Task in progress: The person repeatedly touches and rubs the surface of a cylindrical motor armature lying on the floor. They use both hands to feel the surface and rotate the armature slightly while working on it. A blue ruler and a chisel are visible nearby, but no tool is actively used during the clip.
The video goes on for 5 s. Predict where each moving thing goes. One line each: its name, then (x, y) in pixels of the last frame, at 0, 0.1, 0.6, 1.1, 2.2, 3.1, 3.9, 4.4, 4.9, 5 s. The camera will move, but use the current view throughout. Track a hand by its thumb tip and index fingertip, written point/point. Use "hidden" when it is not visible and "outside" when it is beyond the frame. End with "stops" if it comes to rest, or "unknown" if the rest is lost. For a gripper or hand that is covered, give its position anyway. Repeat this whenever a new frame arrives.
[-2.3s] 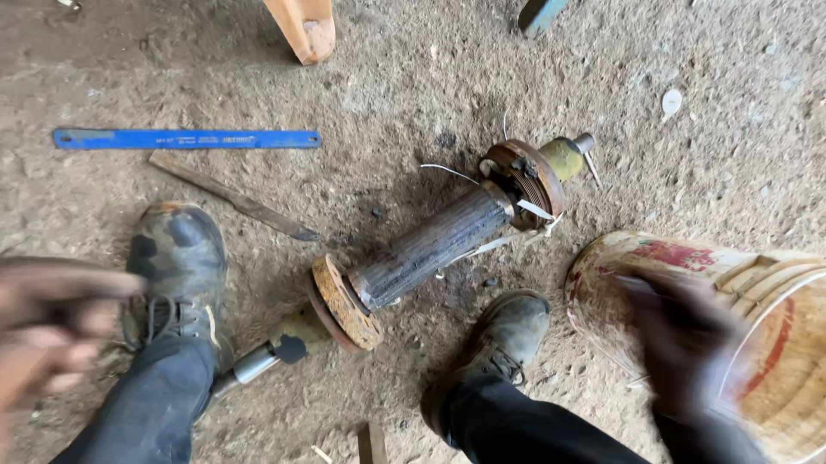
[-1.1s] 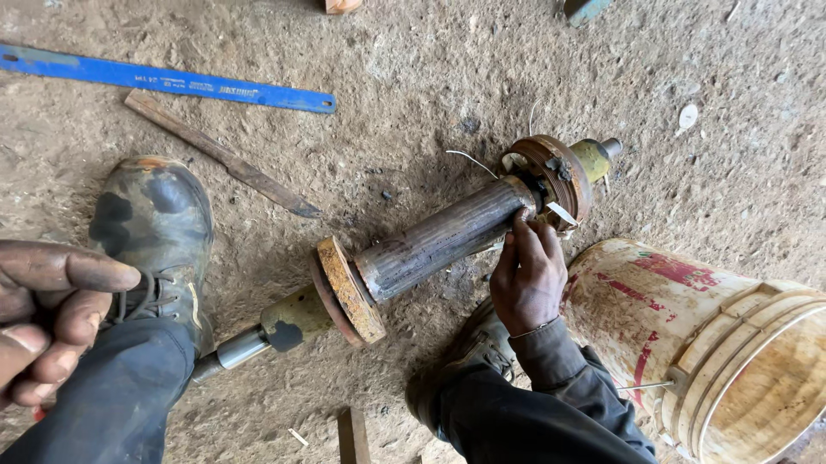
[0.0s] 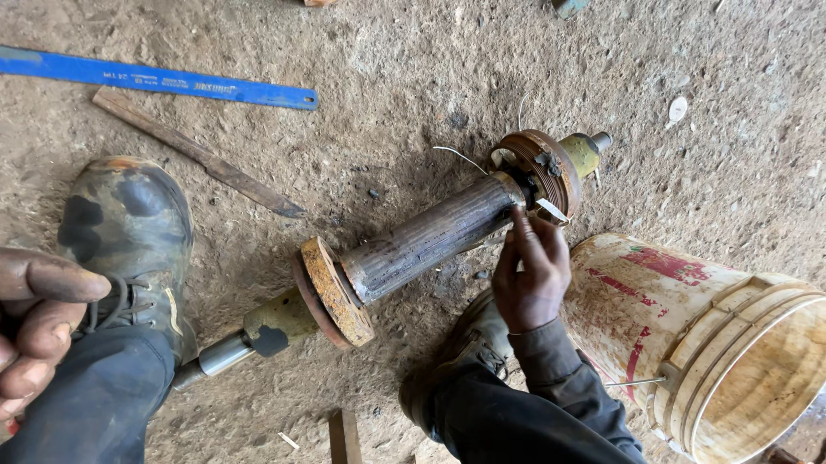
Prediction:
left hand: (159, 303)/(148, 349) (175, 281)/(142, 354) (182, 301)/(143, 383) (118, 264)/(180, 291) (181, 295)/(149, 372) (130, 332)/(190, 303) (180, 284)/(129, 368) (184, 279)/(134, 362) (103, 280)/(179, 266) (82, 311)/(171, 260)
right hand: (510, 227)/(515, 203) (504, 235)/(506, 205) (500, 265)/(520, 204) (535, 234)/(534, 192) (497, 246)/(498, 219) (502, 237)/(488, 206) (483, 249)/(472, 212) (471, 258)/(463, 223) (454, 279)/(439, 244) (453, 280)/(446, 244)

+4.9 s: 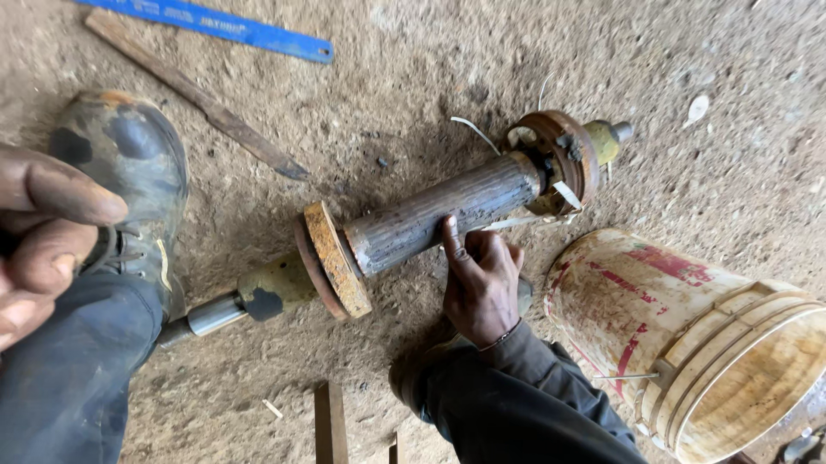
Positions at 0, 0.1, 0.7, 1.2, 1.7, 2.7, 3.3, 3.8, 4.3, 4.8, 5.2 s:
left hand: (93, 209)/(176, 205) (67, 239)/(169, 197) (49, 270)/(143, 195) (77, 231)/(166, 203) (88, 225)/(190, 200) (271, 271)/(318, 245) (401, 289)/(487, 213) (303, 211)/(343, 156) (193, 203)/(226, 138) (204, 194)/(235, 129) (203, 194)/(236, 138)
right hand: (457, 257)/(447, 219) (457, 257)/(454, 219) (418, 267)/(414, 232) (422, 270)/(430, 222) (406, 280)/(399, 249) (399, 310)/(377, 286) (426, 281)/(409, 281) (519, 226)/(513, 214) (447, 227)/(446, 214) (431, 248)/(429, 240) (443, 245)/(440, 223)

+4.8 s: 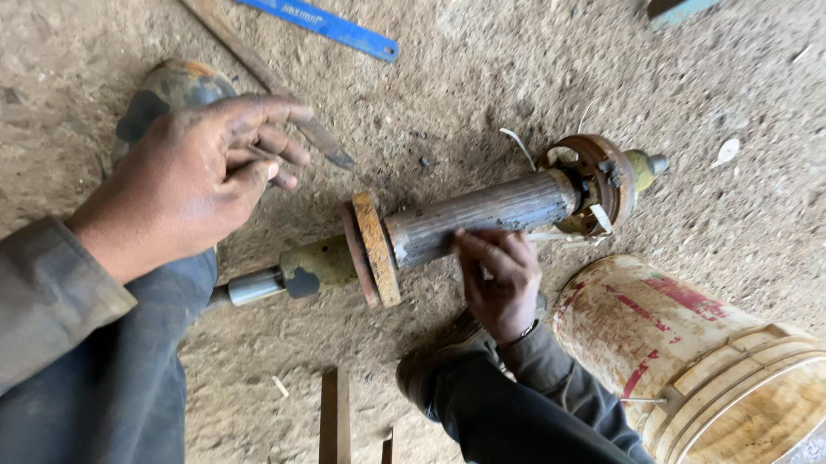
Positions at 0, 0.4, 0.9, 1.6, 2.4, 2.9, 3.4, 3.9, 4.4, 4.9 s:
cylindrical motor armature with shaft and rusty flanges: (478, 218) (478, 218) (478, 218) (478, 218) (478, 218) (478, 218) (478, 218) (478, 218) (435, 224) (442, 228)
left hand: (263, 170)/(301, 113) (262, 171)/(300, 122) (260, 182)/(295, 136) (250, 184)/(287, 138) (250, 184)/(288, 143) (254, 186)/(288, 148) (253, 191)/(291, 154) (482, 236)/(465, 215) (506, 226)/(477, 205) (498, 227)/(493, 206)
right hand: (460, 252)/(459, 243) (473, 250)/(475, 228) (527, 246)/(538, 227) (521, 235)/(527, 228) (543, 234)/(548, 224) (552, 233)/(549, 217) (547, 228)/(559, 214) (522, 237)/(534, 220) (497, 238)/(489, 237) (504, 230)/(489, 222)

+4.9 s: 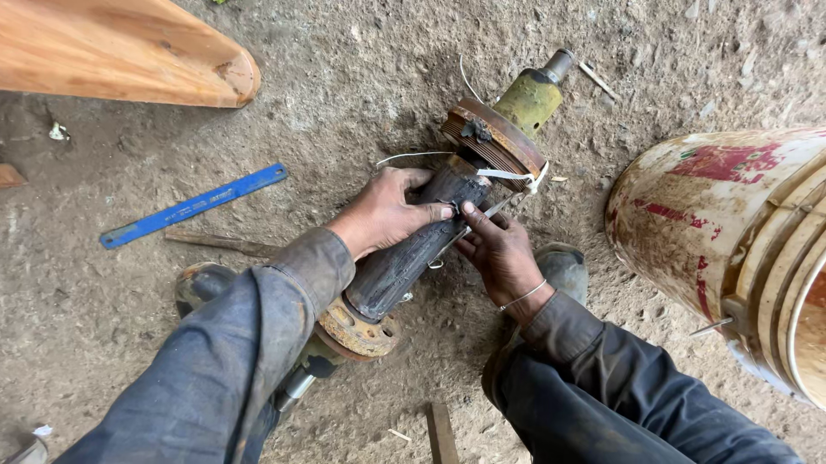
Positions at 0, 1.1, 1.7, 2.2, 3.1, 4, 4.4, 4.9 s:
left hand: (451, 213)/(448, 193) (427, 232)/(429, 177) (425, 228)/(433, 183) (420, 231)/(419, 193) (425, 226)/(426, 189) stops
right hand: (471, 207)/(464, 205) (451, 226)/(452, 201) (450, 223)/(454, 195) (449, 240)/(454, 202) (455, 208)/(455, 219) (478, 189)/(459, 210) (437, 224)/(438, 215) (442, 222)/(441, 213)

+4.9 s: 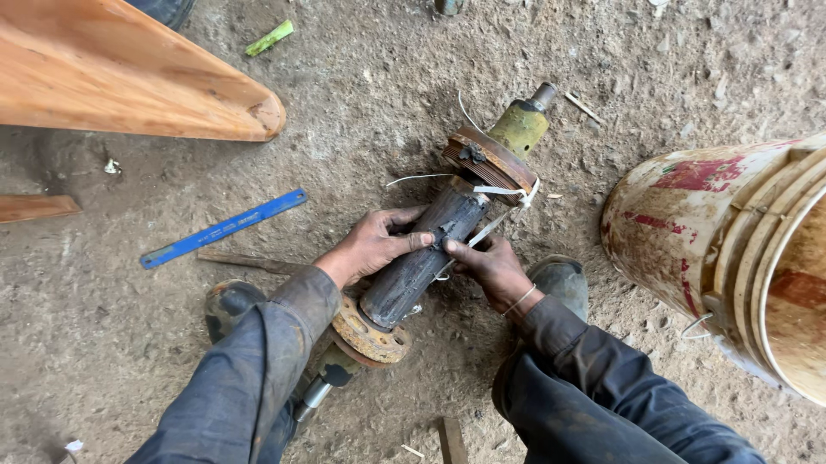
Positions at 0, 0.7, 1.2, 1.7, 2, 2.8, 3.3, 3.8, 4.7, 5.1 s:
left hand: (431, 241)/(432, 212) (429, 241)/(432, 214) (429, 242)/(433, 213) (432, 242)/(436, 211) (432, 244)/(433, 211) (432, 241)/(431, 215) (433, 240)/(436, 213) (446, 232)/(447, 219) (436, 240)/(444, 206) (435, 240)/(442, 206)
right hand: (447, 239)/(446, 232) (441, 246)/(447, 236) (439, 239)/(450, 246) (444, 234)/(450, 238) (448, 226)/(450, 241) (455, 223)/(455, 239) (473, 216)/(459, 232) (462, 221)/(455, 233) (456, 226)/(454, 246) (453, 231)/(457, 232)

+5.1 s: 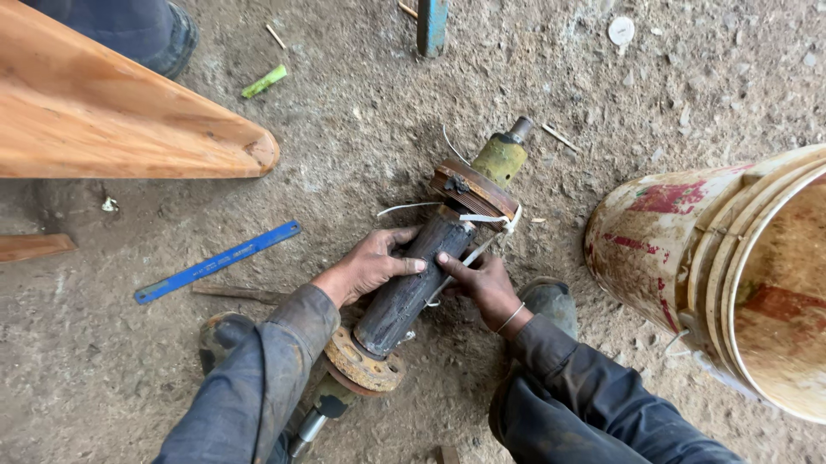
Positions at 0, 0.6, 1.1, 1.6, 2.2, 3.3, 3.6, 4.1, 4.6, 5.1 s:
left hand: (426, 267)/(431, 234) (423, 267)/(430, 235) (450, 248)/(428, 240) (441, 245)/(419, 232) (435, 251)/(433, 235) (455, 257)/(425, 234) (439, 239)/(424, 231) (437, 256)/(425, 226) (430, 263)/(430, 226) (421, 215)/(436, 194)
right hand: (443, 258)/(447, 258) (458, 249)/(443, 257) (454, 254)/(442, 265) (447, 257)/(438, 257) (449, 251)/(437, 262) (464, 240)/(437, 262) (466, 238)/(441, 260) (438, 254)/(440, 263) (437, 264)/(440, 259) (485, 286)/(472, 280)

